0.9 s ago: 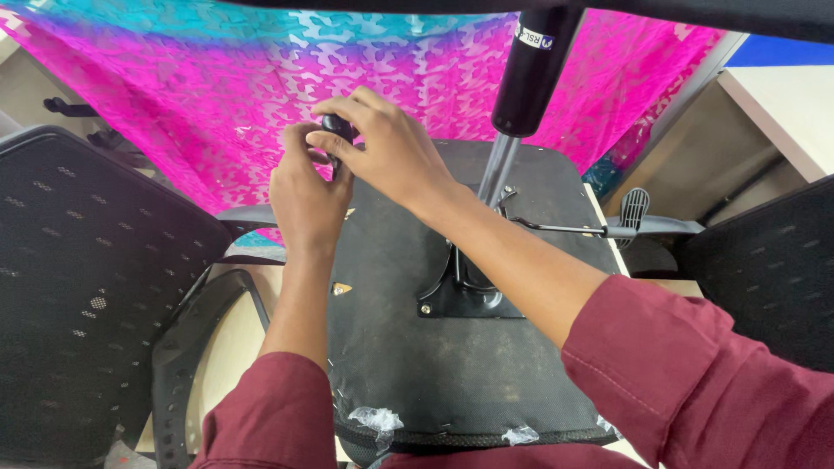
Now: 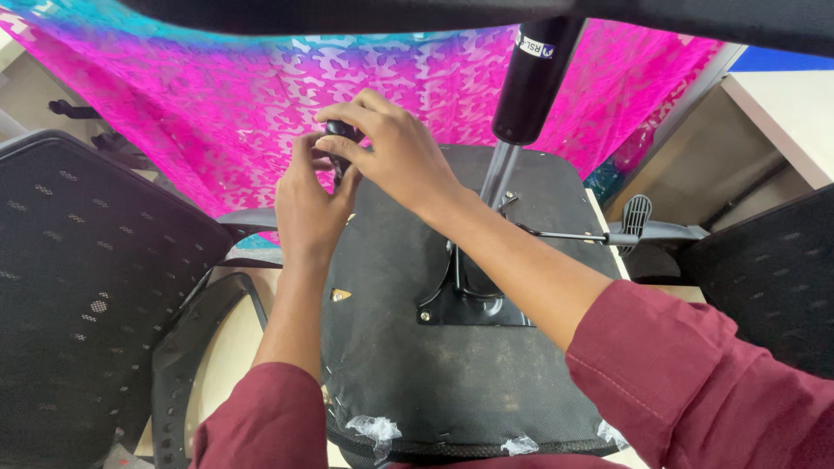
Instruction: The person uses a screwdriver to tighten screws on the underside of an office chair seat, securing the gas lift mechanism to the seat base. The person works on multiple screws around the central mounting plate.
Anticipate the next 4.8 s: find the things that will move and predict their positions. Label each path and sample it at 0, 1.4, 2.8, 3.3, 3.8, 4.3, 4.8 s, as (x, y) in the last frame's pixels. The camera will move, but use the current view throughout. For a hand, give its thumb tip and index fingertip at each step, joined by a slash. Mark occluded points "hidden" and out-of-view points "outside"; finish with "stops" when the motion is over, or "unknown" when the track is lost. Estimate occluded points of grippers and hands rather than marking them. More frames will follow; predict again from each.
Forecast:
left hand: (356, 170)/(319, 136) (349, 158)/(322, 131) (357, 164)/(323, 130) (353, 157)/(325, 126) (363, 167)/(327, 132) (358, 174)/(330, 153) (373, 246)/(332, 219)

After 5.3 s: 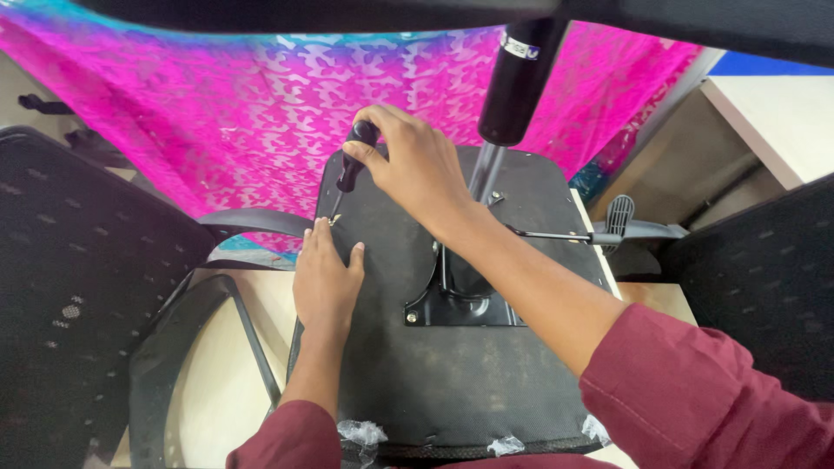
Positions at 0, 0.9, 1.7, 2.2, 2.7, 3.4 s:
black-handled screwdriver: (349, 171) (507, 321) (485, 330) stops
left hand: (363, 245)/(323, 218) (430, 340)/(428, 330) (438, 330)/(429, 309) (457, 291)/(425, 222) (458, 294)/(426, 227) unknown
right hand: (349, 149)/(365, 127) (562, 312)/(547, 292) (520, 334)/(527, 298) (532, 294)/(558, 222) (522, 298)/(552, 224) (521, 300)/(550, 226)

